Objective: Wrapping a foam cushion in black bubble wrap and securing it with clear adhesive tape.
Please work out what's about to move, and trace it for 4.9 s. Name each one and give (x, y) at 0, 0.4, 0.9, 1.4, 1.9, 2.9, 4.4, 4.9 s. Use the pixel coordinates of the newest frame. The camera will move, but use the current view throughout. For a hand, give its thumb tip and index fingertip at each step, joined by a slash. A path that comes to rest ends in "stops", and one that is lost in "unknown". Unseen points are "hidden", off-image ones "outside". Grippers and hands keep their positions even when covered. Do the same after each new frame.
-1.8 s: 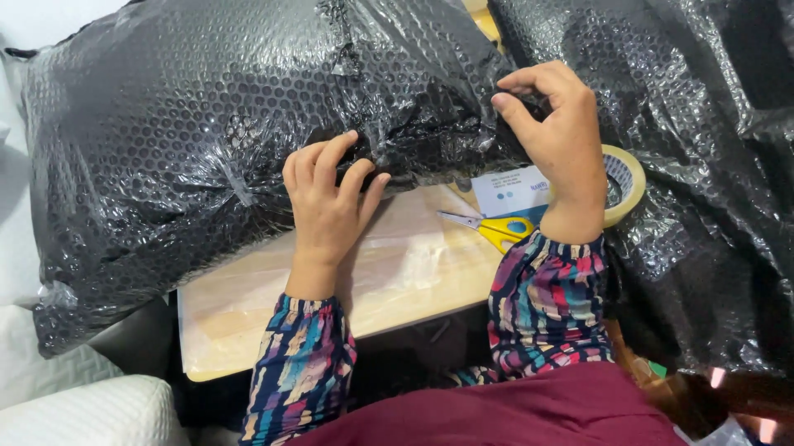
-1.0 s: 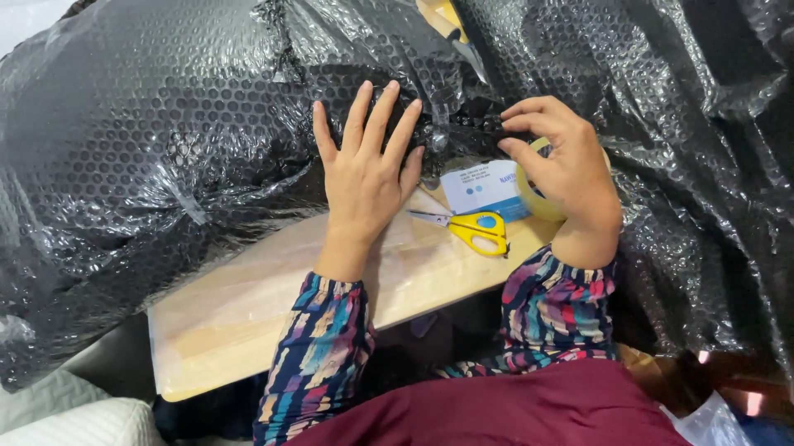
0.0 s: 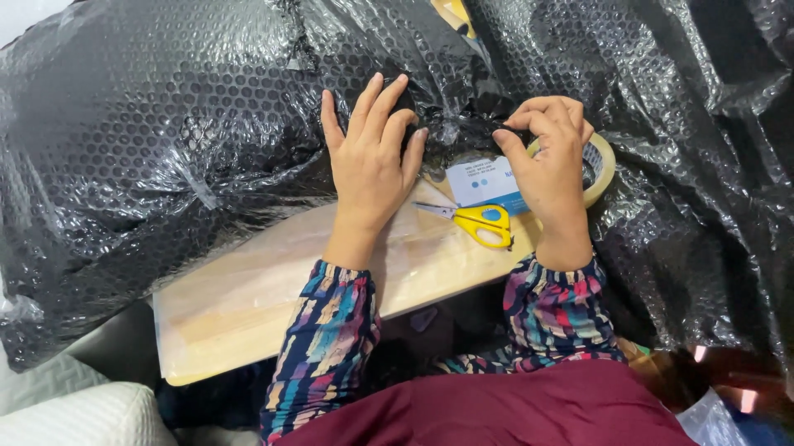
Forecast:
cushion wrapped in black bubble wrap: (226, 124) (224, 125) (212, 131) (211, 133) (211, 120) (213, 136) (297, 173) (225, 220)
left hand: (423, 125)/(412, 125) (406, 126)/(407, 122) (402, 135)/(397, 109) (334, 140)/(272, 84) (175, 166)/(108, 135) outside/(10, 256) (353, 347)/(254, 348) (105, 380)/(39, 378)
right hand: (498, 131)/(506, 134) (491, 121)/(493, 98) (429, 119)/(427, 117) (385, 123)/(389, 71) (305, 155)/(297, 88) (297, 190)/(247, 130) (419, 6)/(419, 17) (204, 317)/(163, 247)

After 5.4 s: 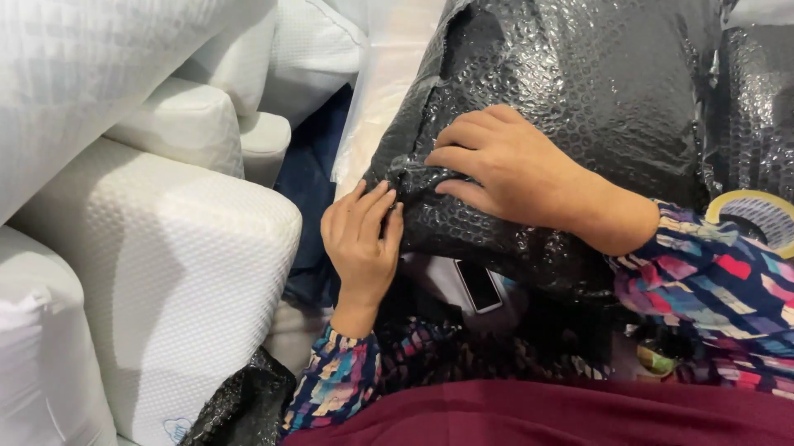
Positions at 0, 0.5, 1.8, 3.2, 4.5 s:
cushion wrapped in black bubble wrap: (558, 105) (557, 112) (580, 99) (571, 95) (599, 126)
left hand: (396, 203)/(395, 191) (402, 215)/(393, 218) (439, 128)/(415, 87) (476, 165)/(434, 110) (484, 249)/(462, 239)
right hand: (438, 187)/(436, 163) (434, 187)/(435, 180) outside (489, 119)/(471, 116) (494, 209)/(510, 215)

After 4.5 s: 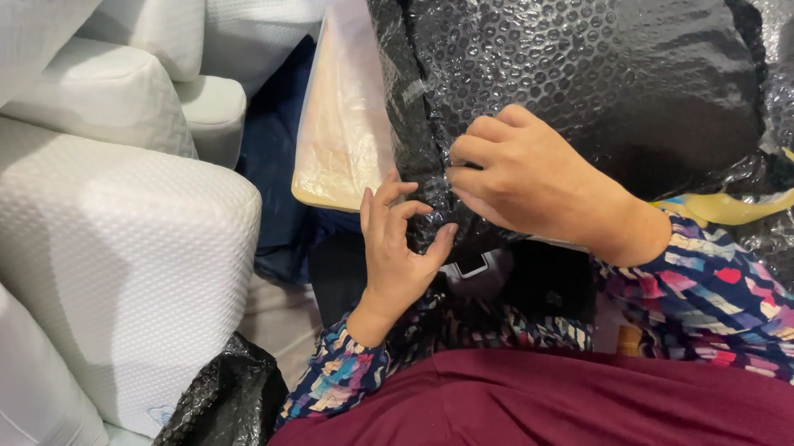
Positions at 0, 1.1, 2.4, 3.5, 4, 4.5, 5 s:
left hand: (452, 225)/(426, 215) (415, 222)/(416, 232) (469, 258)/(440, 217) (461, 234)/(450, 222) stops
right hand: (459, 180)/(476, 186) (438, 219)/(436, 207) (465, 175)/(463, 172) (447, 186)/(461, 194) (442, 178)/(463, 201) (440, 158)/(447, 161) (454, 209)/(466, 213)

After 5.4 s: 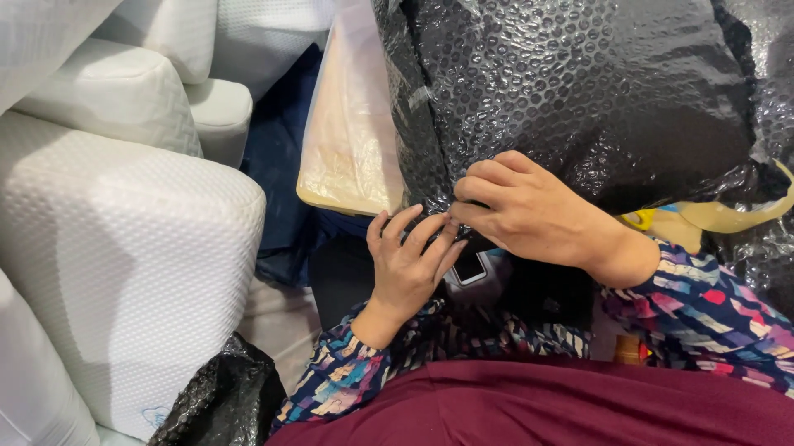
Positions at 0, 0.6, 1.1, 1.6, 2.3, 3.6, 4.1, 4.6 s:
cushion wrapped in black bubble wrap: (571, 77) (571, 76) (569, 75) (572, 77) (575, 71) (559, 41) (497, 139) (148, 396)
left hand: (464, 236)/(451, 228) (464, 236)/(454, 228) (465, 236)/(453, 228) (464, 236)/(452, 230) (477, 265)/(462, 224) (439, 18)/(410, 4) (376, 102)/(297, 19) unknown
right hand: (459, 218)/(455, 213) (462, 186)/(461, 177) (461, 218)/(461, 210) (459, 220)/(460, 219) (508, 189)/(498, 162) outside/(678, 6) unknown

